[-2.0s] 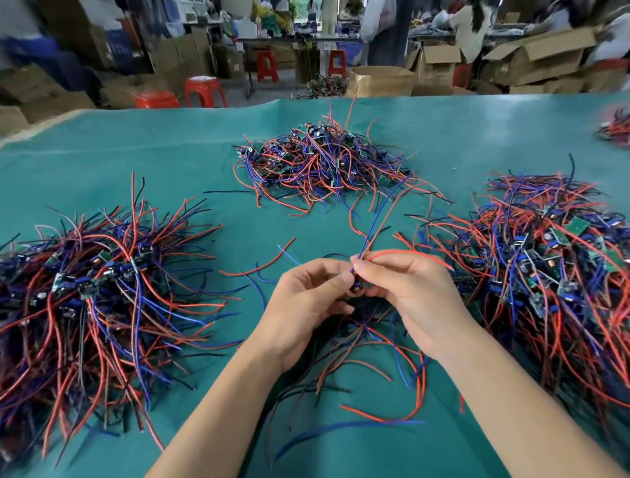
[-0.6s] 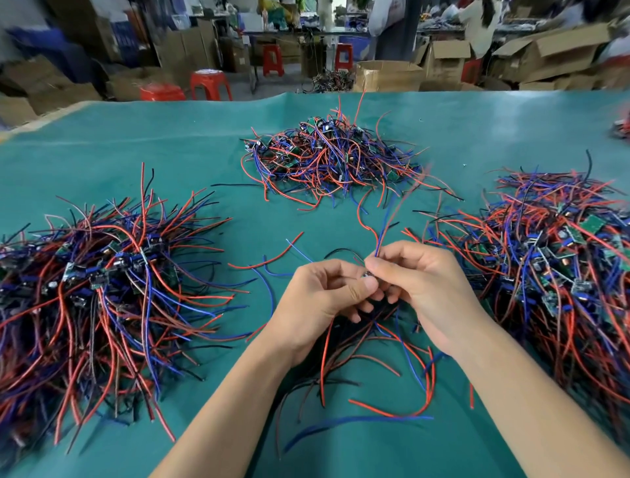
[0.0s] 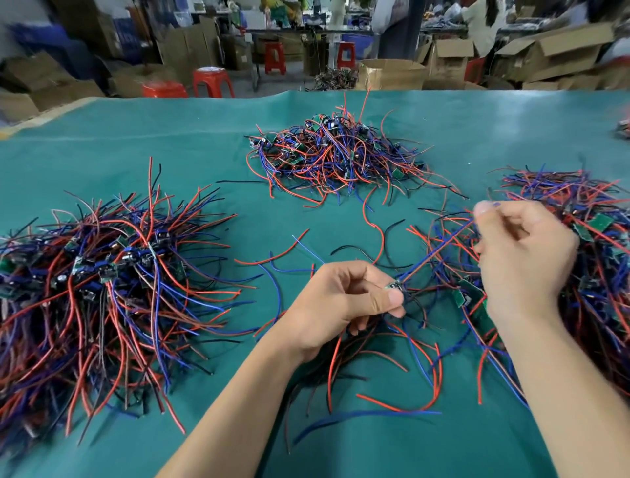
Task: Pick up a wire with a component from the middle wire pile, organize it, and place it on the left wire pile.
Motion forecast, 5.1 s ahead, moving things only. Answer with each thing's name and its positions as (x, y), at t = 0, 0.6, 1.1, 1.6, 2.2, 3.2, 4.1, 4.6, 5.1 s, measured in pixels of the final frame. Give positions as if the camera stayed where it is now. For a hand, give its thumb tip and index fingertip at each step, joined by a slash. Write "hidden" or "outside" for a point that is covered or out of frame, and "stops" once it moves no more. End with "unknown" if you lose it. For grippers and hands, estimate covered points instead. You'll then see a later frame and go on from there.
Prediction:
small circuit board with colored wires: (394, 287) (372, 273) (378, 259) (466, 213) hidden hidden hidden hidden hidden
small circuit board with colored wires: hidden hidden hidden hidden hidden hidden (327, 244) (374, 253) (371, 266)
left hand: (402, 299)/(395, 299) (382, 288)/(368, 264) (369, 270)/(382, 282) (385, 279)/(398, 294) (359, 264)/(368, 268) (358, 270)/(367, 268) (338, 247)/(347, 253) (370, 280)/(376, 278) (377, 295)/(393, 294)
right hand: (496, 196)/(489, 212) (371, 267)/(371, 254) (365, 269)/(373, 244) (461, 207)/(481, 196) (424, 246)/(421, 242) (337, 201)/(337, 178) (370, 299)/(373, 302) (385, 250)/(382, 253) (383, 276)/(378, 268)

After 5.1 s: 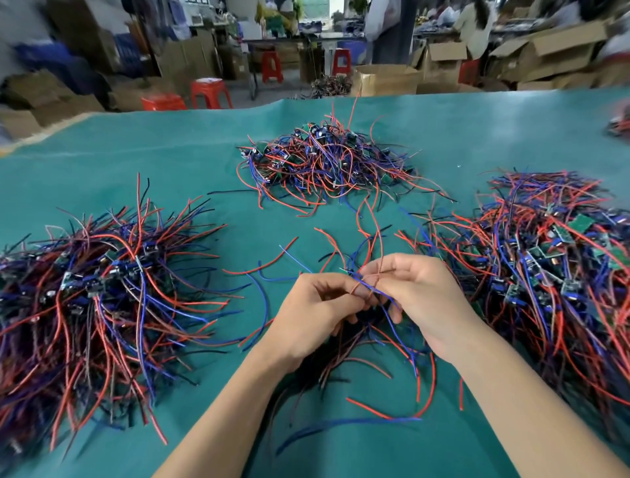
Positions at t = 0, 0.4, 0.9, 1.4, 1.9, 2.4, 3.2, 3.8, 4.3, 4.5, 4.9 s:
small circuit board with colored wires: (354, 273) (399, 226) (360, 275) (366, 289) (359, 263) (349, 270) (349, 295) (359, 276) (370, 290) (367, 285) (355, 278)
left hand: (361, 302)/(376, 300) (339, 279)/(336, 257) (350, 291)/(357, 276) (328, 278)/(338, 264) (373, 291)/(368, 271) (340, 260)/(350, 271) (352, 266)/(360, 302) (362, 273)/(366, 298) (370, 291)/(374, 310) (366, 282)/(372, 301) (351, 279)/(364, 281)
right hand: (367, 282)/(362, 275) (410, 243)/(400, 220) (367, 283)/(361, 265) (364, 301)/(358, 289) (361, 271)/(369, 260) (361, 275)/(360, 271) (352, 288)/(335, 279) (360, 276)/(358, 275) (442, 229)/(442, 237) (471, 223)/(468, 227) (351, 276)/(349, 274)

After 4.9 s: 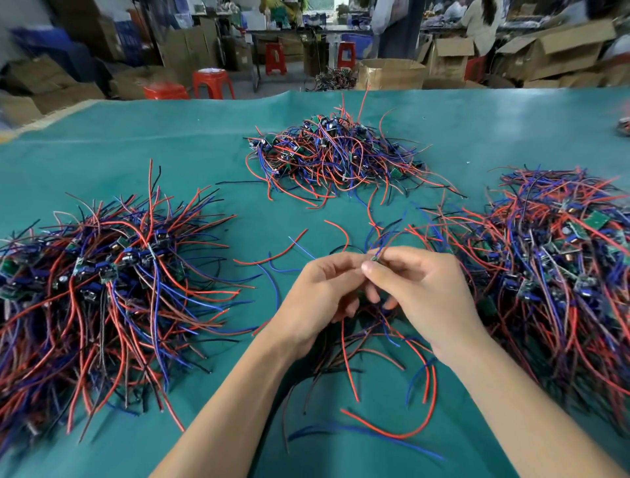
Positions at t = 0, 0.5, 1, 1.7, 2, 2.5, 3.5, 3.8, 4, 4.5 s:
small circuit board with colored wires: (369, 270) (475, 217) hidden hidden hidden hidden hidden hidden hidden hidden
loose blue wire: hidden hidden hidden (373, 241) (340, 276) (342, 225) stops
small circuit board with colored wires: hidden hidden hidden hidden hidden hidden (330, 244) (354, 241) (370, 255) (380, 267)
left hand: (365, 271)/(377, 273) (378, 283)/(380, 294) (371, 278)/(376, 283) (358, 265)/(365, 265) (332, 245)/(355, 254) (356, 271)/(356, 249) (333, 247)/(351, 254) (353, 258)/(365, 264) (372, 271)/(380, 283) (393, 290)/(383, 275)
right hand: (366, 267)/(363, 266) (486, 199)/(482, 211) (444, 203)/(441, 197) (358, 210)/(355, 216) (364, 314)/(349, 323) (357, 201)/(361, 198) (339, 335)/(354, 345) (352, 280)/(366, 302) (387, 249)/(385, 266) (375, 259)/(390, 255)

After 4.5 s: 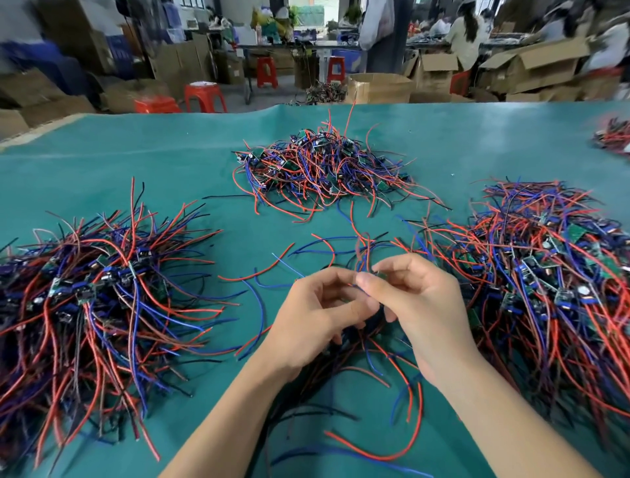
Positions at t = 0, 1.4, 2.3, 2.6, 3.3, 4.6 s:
left hand: (378, 306)/(369, 291) (353, 278)/(355, 284) (359, 294)/(355, 289) (361, 303)/(360, 297) (367, 293)/(365, 309) (364, 307)/(370, 313)
right hand: (360, 275)/(375, 271) (369, 277)/(367, 273) (373, 270)/(368, 267) (437, 244)/(428, 245) (357, 277)/(357, 272) (347, 201)/(336, 186)

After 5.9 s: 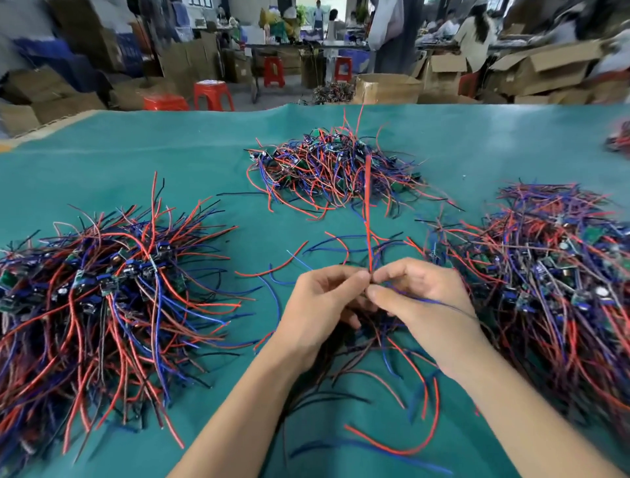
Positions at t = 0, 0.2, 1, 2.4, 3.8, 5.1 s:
small circuit board with colored wires: (369, 284) (361, 277) (385, 302) hidden hidden hidden
left hand: (364, 276)/(376, 286) (355, 269)/(362, 272) (394, 314)/(387, 312) (368, 295)/(370, 285) (351, 269)/(353, 270) (355, 274)/(361, 269)
right hand: (368, 294)/(371, 284) (381, 294)/(379, 267) (432, 247)/(434, 258) (374, 218)/(360, 214) (364, 276)/(369, 271) (364, 273)/(362, 272)

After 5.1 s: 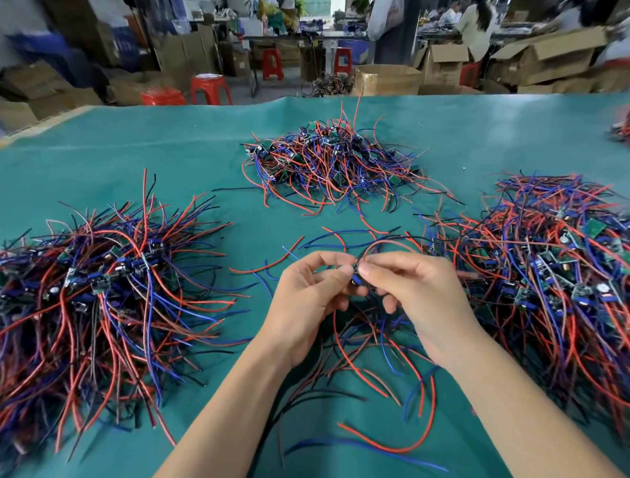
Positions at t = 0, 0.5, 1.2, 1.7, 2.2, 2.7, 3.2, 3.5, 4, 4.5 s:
small circuit board with colored wires: (356, 276) (361, 279) (369, 274) (381, 283) (363, 259) (424, 233) (543, 219) hidden hidden hidden
left hand: (350, 270)/(357, 265) (353, 273)/(360, 273) (359, 277)/(366, 281) (368, 286)/(368, 296) (354, 272)/(357, 285) (375, 286)/(383, 302) (364, 291)/(371, 300) (360, 290)/(372, 294) (356, 293)/(370, 289) (358, 290)/(371, 286)
right hand: (359, 269)/(357, 267) (365, 267)/(367, 270) (375, 260)/(377, 262) (445, 224)/(442, 236) (351, 263)/(367, 290) (414, 228)/(414, 253) (555, 188)/(535, 214) (497, 165)/(513, 216) (344, 185)/(333, 172) (341, 184)/(350, 177)

